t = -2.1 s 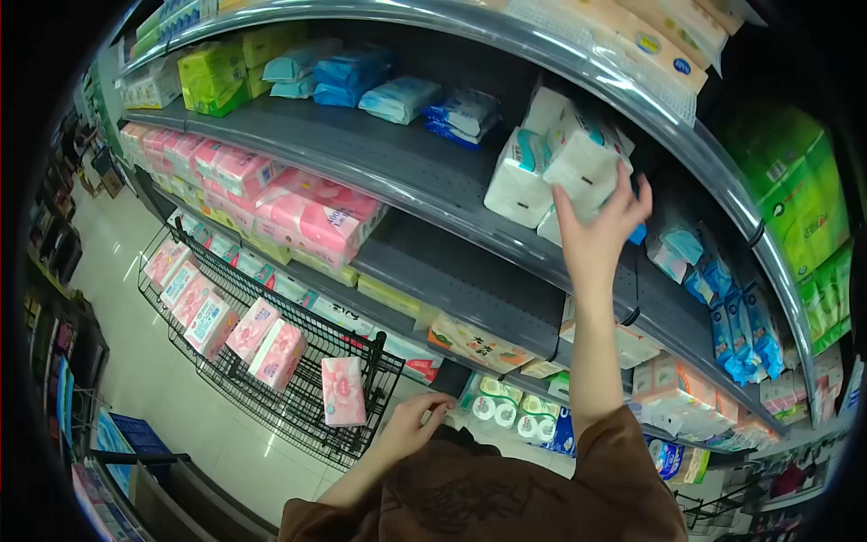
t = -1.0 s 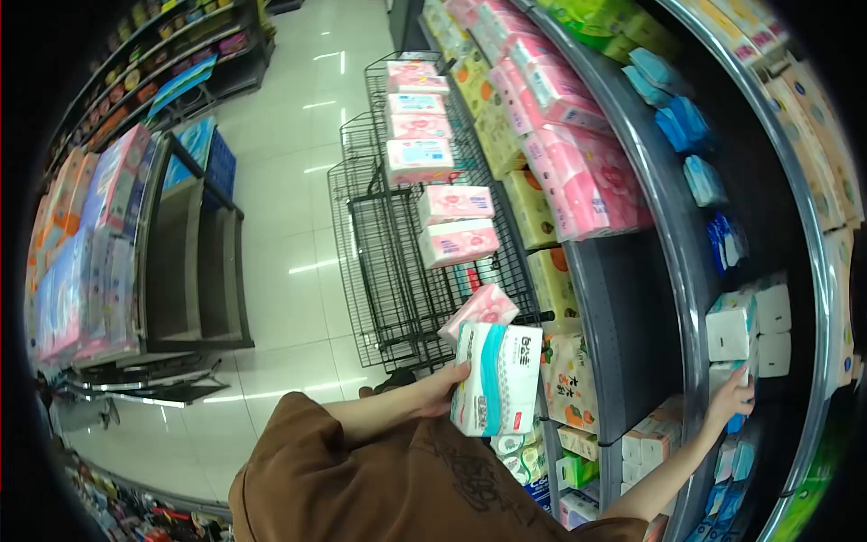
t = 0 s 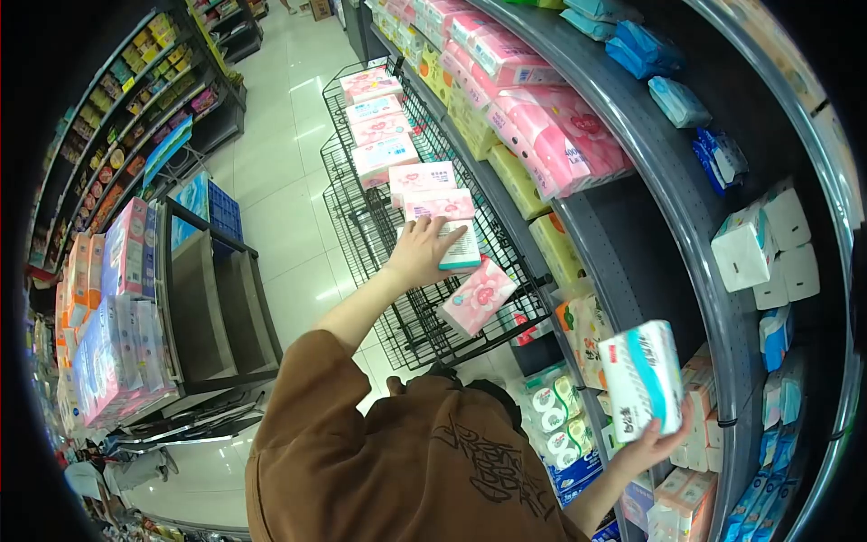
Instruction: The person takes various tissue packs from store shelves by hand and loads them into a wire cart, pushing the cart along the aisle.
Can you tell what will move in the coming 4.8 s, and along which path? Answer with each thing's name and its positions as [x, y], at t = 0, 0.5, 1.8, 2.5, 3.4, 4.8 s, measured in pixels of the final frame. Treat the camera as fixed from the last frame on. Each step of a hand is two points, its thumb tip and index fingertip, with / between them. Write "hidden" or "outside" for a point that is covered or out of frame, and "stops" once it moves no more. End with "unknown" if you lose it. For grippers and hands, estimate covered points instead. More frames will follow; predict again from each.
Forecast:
white and teal tissue pack: [642, 379] [411, 306] hidden hidden hidden [358, 177]
white and teal tissue pack: [742, 249] [742, 249] [742, 249] [749, 250] [546, 379] [296, 430]
white and teal tissue pack: [799, 272] [799, 272] [799, 272] [799, 272] [795, 263] [314, 413]
left hand: [452, 270]/[465, 229] [401, 317]/[395, 294] [373, 303]/[370, 298] [570, 387]/[579, 372] [557, 391]/[580, 382] [259, 457]/[266, 438]
right hand: [659, 417]/[684, 403] [436, 382]/[433, 350] [730, 358]/[736, 353] [762, 266]/[788, 281] [792, 282]/[822, 264] [301, 446]/[320, 415]

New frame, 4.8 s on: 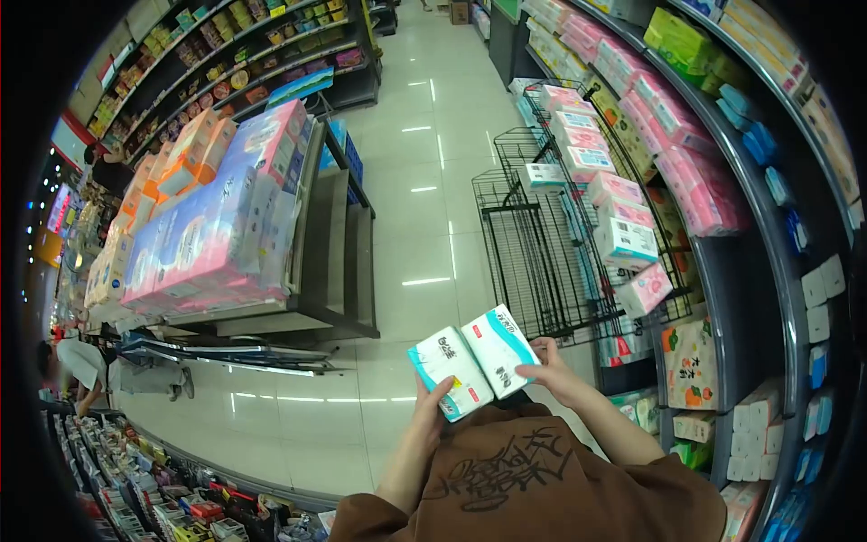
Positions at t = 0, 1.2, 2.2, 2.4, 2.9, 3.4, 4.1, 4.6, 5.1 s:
white and teal tissue pack: [451, 373] [542, 194] stops
white and teal tissue pack: [501, 351] [554, 251] [547, 222] stops
white and teal tissue pack: [818, 322] [818, 322] [818, 322] [818, 322] [818, 322] [818, 322] [827, 314] [765, 331] [713, 340]
left hand: [448, 378]/[445, 364] [460, 261]/[454, 260] [530, 257]/[528, 257] [532, 329]/[531, 326] [579, 416]/[577, 412] [656, 429]/[657, 434] [712, 337]/[715, 340] [757, 295]/[763, 337] [713, 314]/[712, 329]
right hand: [522, 368]/[531, 346] [563, 234]/[569, 251] [501, 416]/[498, 416] [490, 452]/[487, 451] [499, 476]/[500, 475] [751, 436]/[763, 433] [820, 325]/[835, 311] [776, 362]/[785, 354] [819, 266]/[846, 264]

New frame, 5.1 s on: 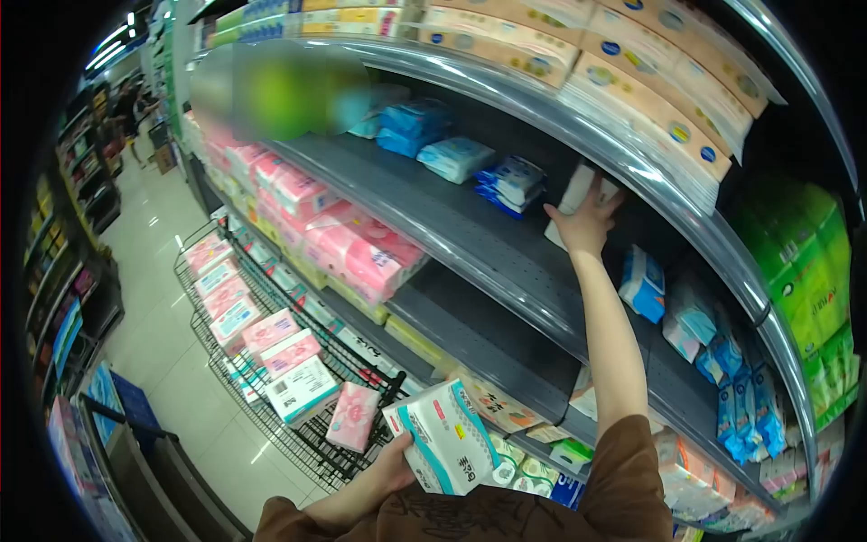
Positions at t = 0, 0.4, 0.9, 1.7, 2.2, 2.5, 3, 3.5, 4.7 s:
white and teal tissue pack: [444, 436] [415, 446] [473, 454] outside [227, 539] [209, 507] [188, 453] [175, 404] hidden
white and teal tissue pack: [585, 190] [583, 191] [636, 325] outside outside [241, 515] [278, 409] stops
white and teal tissue pack: [558, 232] [565, 231] hidden hidden hidden hidden hidden [206, 416] hidden
left hand: [408, 431]/[434, 425] [385, 454]/[403, 436] [453, 446]/[471, 444] outside outside unknown
right hand: [556, 210]/[602, 169] [570, 215]/[604, 180] [636, 396]/[655, 399] outside outside [246, 540]/[272, 524] [275, 421]/[290, 429] [168, 404]/[183, 385] [223, 417]/[230, 424]

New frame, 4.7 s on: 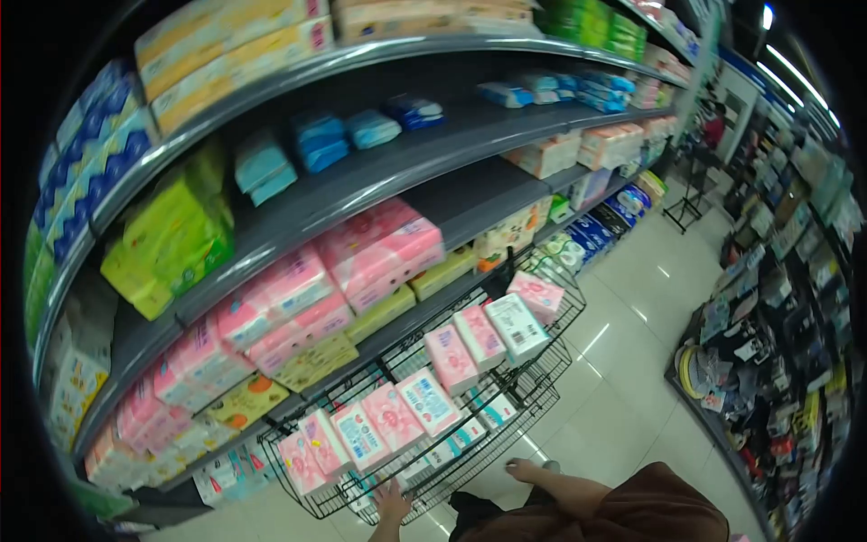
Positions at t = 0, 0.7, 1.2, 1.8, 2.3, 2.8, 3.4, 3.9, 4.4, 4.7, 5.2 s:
black wire cart: [427, 400] [427, 400] [427, 400] [444, 376] [513, 351] [541, 348] [559, 334] [615, 294] [636, 296] [649, 286] [664, 253]
left hand: [405, 497]/[386, 480] [525, 474]/[516, 475] [628, 297]/[626, 279] [532, 256]/[531, 270] [591, 263]/[584, 277] [626, 250]/[621, 265] [632, 242]/[629, 256] [661, 212]/[659, 210] [655, 203]/[647, 200] [661, 199]/[657, 198] [674, 180]/[676, 194]
right hand: [503, 469]/[506, 466] [626, 452]/[621, 453] [648, 457]/[643, 459] [689, 388]/[686, 392] [690, 330]/[687, 334] [673, 247]/[670, 248] [697, 261]/[696, 265] [701, 237]/[699, 240] [698, 235]/[697, 239] [674, 202]/[673, 205] [666, 186]/[658, 189]

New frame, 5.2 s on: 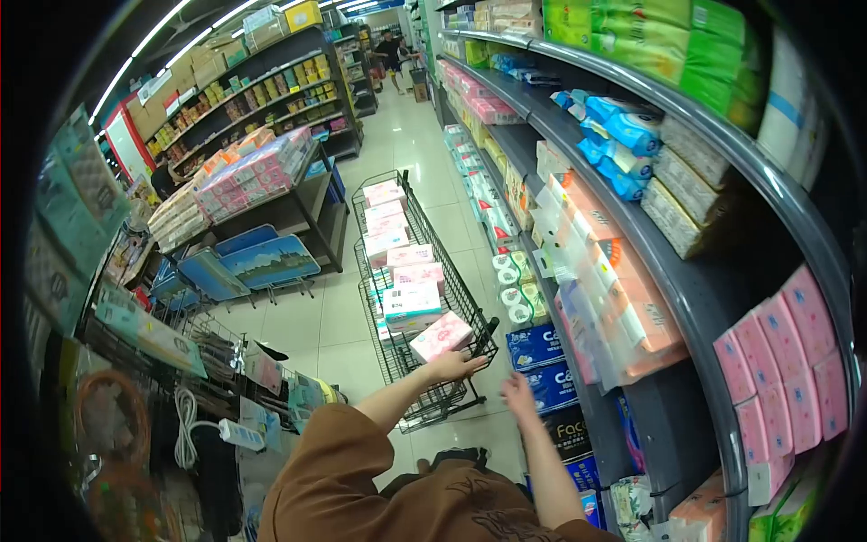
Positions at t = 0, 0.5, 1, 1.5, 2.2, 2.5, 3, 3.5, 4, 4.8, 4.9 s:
black wire cart: [417, 298] [436, 359] [446, 450] [459, 518] outside outside outside stops
pink tissue pack: [442, 336] [442, 336] [442, 336] [442, 336] [442, 336] outside outside hidden hidden hidden hidden
pink tissue pack: [417, 275] [417, 275] [417, 275] [417, 275] [417, 275] [417, 275] [417, 275] outside outside hidden hidden
left hand: [485, 357]/[467, 371] [493, 459]/[485, 464] outside outside outside outside outside outside outside unknown
right hand: [501, 383]/[510, 374] [496, 454]/[518, 446] outside outside outside outside unknown

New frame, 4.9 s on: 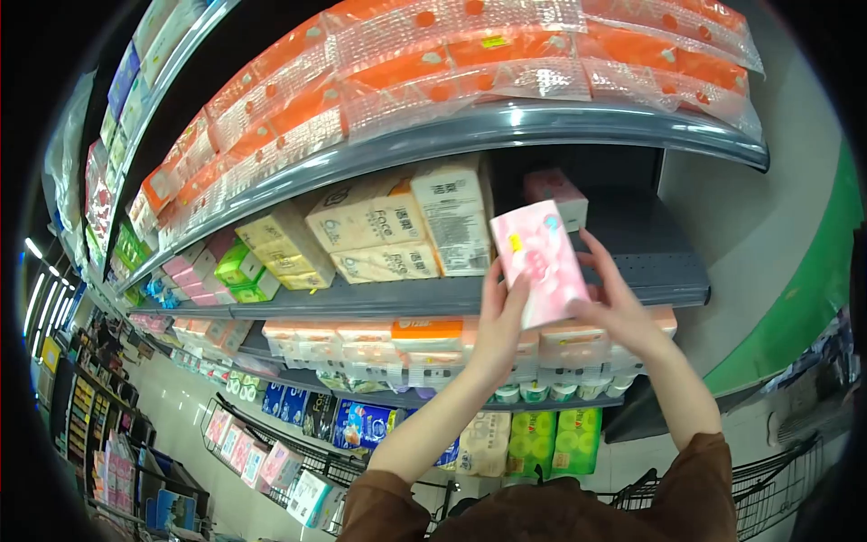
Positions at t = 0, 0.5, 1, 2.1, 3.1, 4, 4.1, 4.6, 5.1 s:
pink tissue pack: [539, 263] [558, 177] [527, 172] hidden hidden [530, 175] stops
pink tissue pack: [279, 465] [279, 465] [279, 465] [272, 457] [373, 496] [499, 437] [551, 410] [637, 205] [607, 191]
pink tissue pack: [255, 466] [255, 466] [255, 466] [255, 466] [255, 461] [429, 445] [471, 417] [599, 208] [573, 192]
left hand: [522, 282]/[513, 259] [541, 396]/[550, 378] [459, 473]/[464, 465] [273, 473]/[253, 463] [258, 475]/[242, 466] [410, 468]/[393, 429] [454, 460]/[427, 392] [597, 245]/[583, 218] [529, 438]/[536, 428]
right hand: [577, 283]/[582, 231] [566, 200]/[569, 153] [536, 199]/[534, 150] [351, 502]/[349, 489] [352, 516]/[360, 493] [495, 468]/[507, 426] [540, 447]/[560, 394] [644, 220]/[652, 194] [596, 200]/[596, 179]

